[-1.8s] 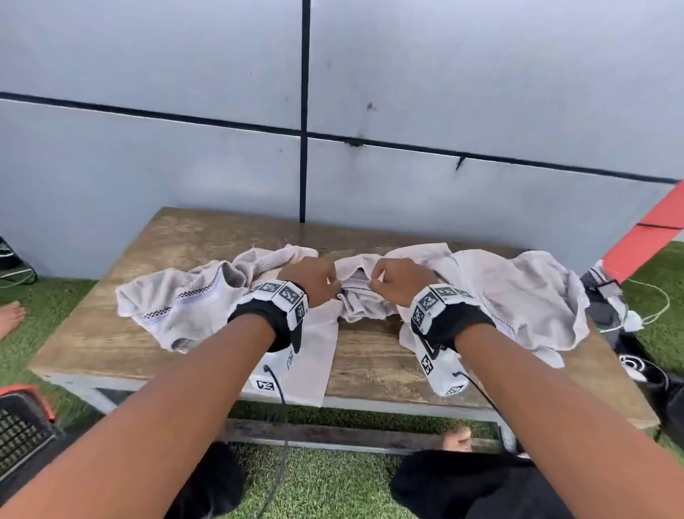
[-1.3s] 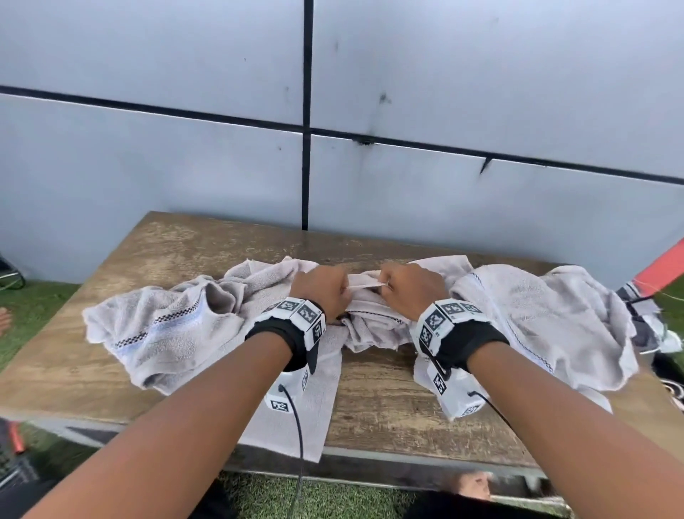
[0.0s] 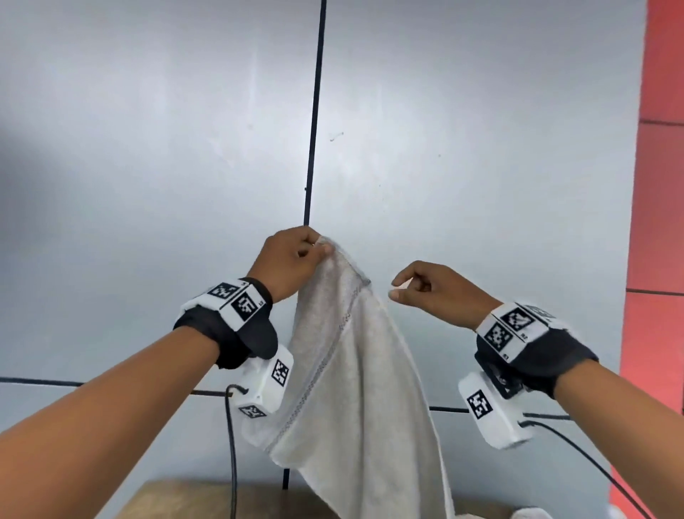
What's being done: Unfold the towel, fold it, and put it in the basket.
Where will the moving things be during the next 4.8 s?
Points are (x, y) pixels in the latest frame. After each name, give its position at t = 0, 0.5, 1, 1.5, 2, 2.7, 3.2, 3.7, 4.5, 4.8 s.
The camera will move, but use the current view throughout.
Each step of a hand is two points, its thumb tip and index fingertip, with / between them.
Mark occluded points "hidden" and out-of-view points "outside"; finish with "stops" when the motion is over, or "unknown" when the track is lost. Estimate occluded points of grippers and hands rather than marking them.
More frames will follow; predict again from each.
grey towel with checkered stripe: (353, 396) (320, 480) (372, 507) (369, 499) outside (372, 515) (360, 418) (343, 469) outside outside
left hand: (329, 244)/(323, 254) (338, 320)/(330, 323) (369, 374)/(362, 370) (357, 358)/(349, 370) (335, 383)/(320, 382) (233, 318)/(220, 331) (248, 223)/(243, 232) (263, 309)/(258, 312) outside outside
right hand: (389, 293)/(394, 289) (345, 350)/(352, 354) (378, 320)/(381, 326) (390, 327)/(391, 327) (396, 333)/(396, 336) (521, 301)/(528, 301) (516, 225)/(525, 220) (437, 314)/(439, 314) outside outside

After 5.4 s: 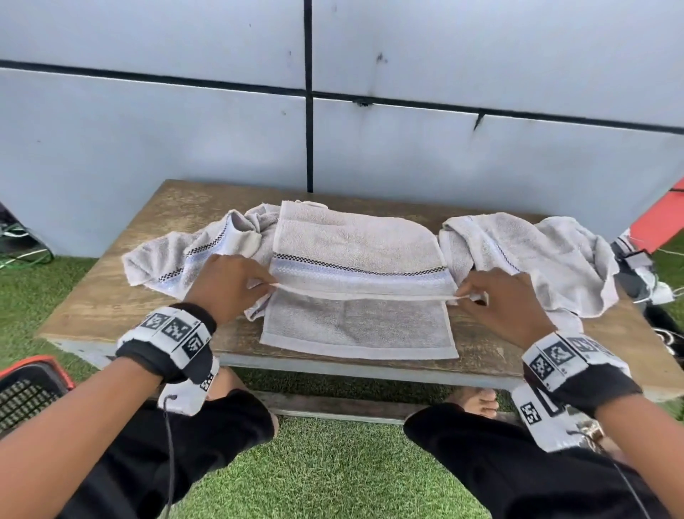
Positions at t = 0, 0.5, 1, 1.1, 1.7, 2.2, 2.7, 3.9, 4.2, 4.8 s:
grey towel with checkered stripe: (359, 280) (358, 288) (358, 286) (360, 288) (364, 265) (398, 219) (369, 294) (356, 318) (353, 320) (354, 312)
left hand: (271, 287)/(274, 282) (263, 347)/(271, 337) (264, 373)/(269, 347) (263, 369)/(267, 350) (256, 277)/(261, 265) (230, 137)/(232, 130) (255, 170)/(252, 166) (262, 351)/(263, 343) (257, 366)/(261, 352) (263, 338)/(263, 324)
right hand: (460, 298)/(458, 299) (452, 354)/(448, 354) (451, 372)/(441, 345) (450, 372)/(446, 351) (490, 291)/(484, 280) (606, 170)/(608, 162) (519, 200)/(519, 190) (452, 359)/(444, 346) (447, 372)/(441, 353) (458, 355)/(450, 339)

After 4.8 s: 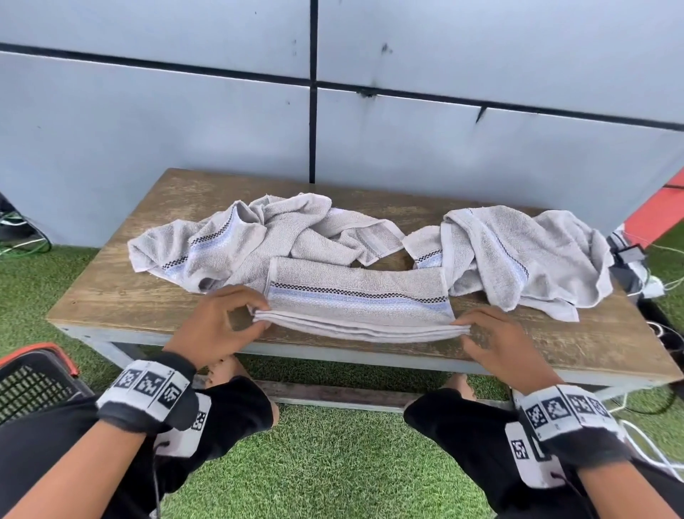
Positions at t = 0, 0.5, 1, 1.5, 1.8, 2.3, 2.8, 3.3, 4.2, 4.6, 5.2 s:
grey towel with checkered stripe: (359, 300) (370, 348) (367, 336) (369, 333) (369, 333) (369, 334) (334, 303) (329, 301) (322, 306) (327, 307) (338, 317)
left hand: (270, 323)/(270, 310) (272, 288)/(268, 294) (283, 286)/(284, 282) (356, 335)/(358, 312) (357, 325)/(356, 295) (334, 348)/(326, 319) (315, 300)/(304, 266) (330, 315)/(319, 279) (408, 379)/(401, 360) (416, 374)/(413, 369) (398, 351)/(389, 342)
right hand: (460, 342)/(452, 326) (479, 306)/(470, 311) (455, 306)/(453, 299) (393, 341)/(387, 323) (391, 336)/(390, 311) (417, 345)/(428, 319) (379, 326)/(386, 291) (411, 306)/(414, 293) (418, 294)/(414, 289) (419, 297)/(420, 294) (445, 294)/(429, 281)

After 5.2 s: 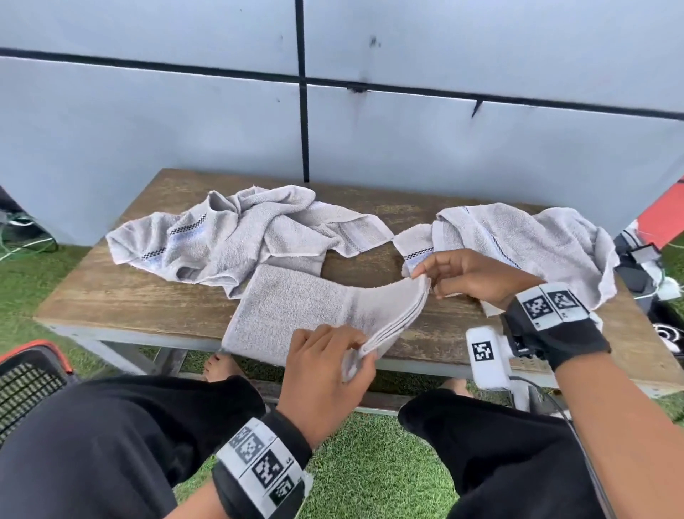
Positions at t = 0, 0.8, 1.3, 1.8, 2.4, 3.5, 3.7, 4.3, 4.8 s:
grey towel with checkered stripe: (315, 319) (278, 315) (277, 319) (278, 323) (292, 312) (368, 338) stops
left hand: (373, 355)/(365, 345) (220, 334)/(228, 336) (221, 329)/(223, 337) (231, 333)/(218, 338) (238, 284)/(227, 276) (336, 286)/(335, 286) (335, 284)/(332, 287) (337, 280)/(335, 286) (330, 279)/(331, 284)
right hand: (429, 295)/(412, 282) (270, 260)/(261, 252) (266, 267)/(264, 263) (260, 278)/(260, 273) (322, 265)/(319, 250) (400, 300)/(400, 295) (399, 297)/(401, 294) (403, 290)/(402, 289) (400, 285)/(401, 285)

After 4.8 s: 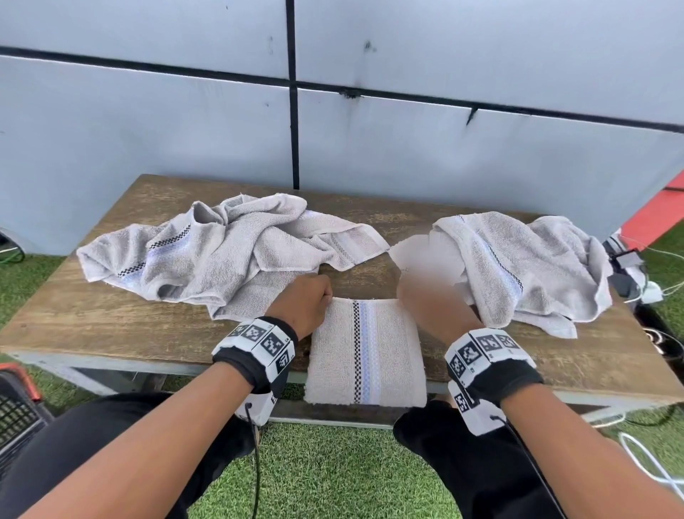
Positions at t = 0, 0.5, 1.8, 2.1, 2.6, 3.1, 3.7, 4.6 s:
grey towel with checkered stripe: (366, 352) (369, 353) (364, 354) (367, 358) (356, 379) (331, 392) outside outside
left hand: (325, 295)/(327, 300) (366, 342)/(359, 307) (327, 333)/(312, 341) (331, 334)/(309, 350) (314, 358)/(319, 349) (243, 339)/(259, 313) outside outside
right hand: (399, 300)/(400, 301) (388, 329)/(392, 308) (401, 343)/(409, 358) (401, 341)/(403, 354) (404, 371)/(402, 367) (424, 329)/(410, 334) outside outside

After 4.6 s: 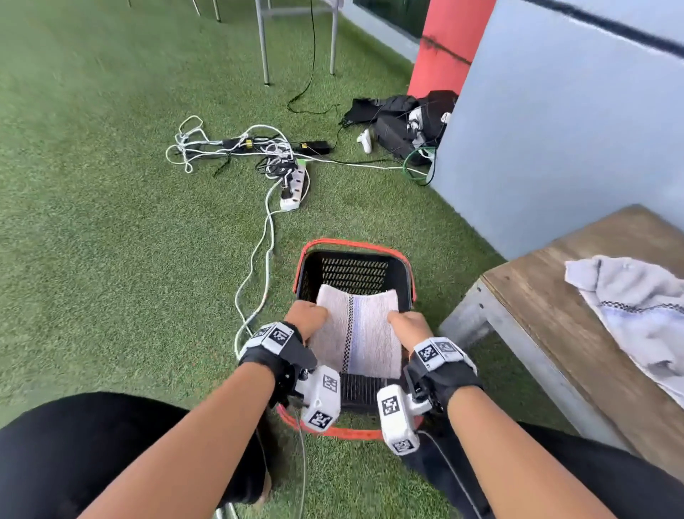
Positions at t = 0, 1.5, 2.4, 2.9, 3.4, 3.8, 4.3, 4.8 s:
grey towel with checkered stripe: (356, 332) (350, 313) (355, 323) stops
grey towel with checkered stripe: (633, 310) (633, 310) (633, 310) (633, 310) (633, 310) (633, 310) (559, 286) (600, 307)
left hand: (324, 316)/(325, 320) (342, 311)/(333, 297) (373, 269)/(360, 274) (668, 358)/(624, 324) outside outside/(671, 351) outside/(672, 349) outside
right hand: (391, 316)/(397, 327) (355, 316)/(367, 298) (400, 281)/(405, 289) outside outside outside outside/(681, 352) outside

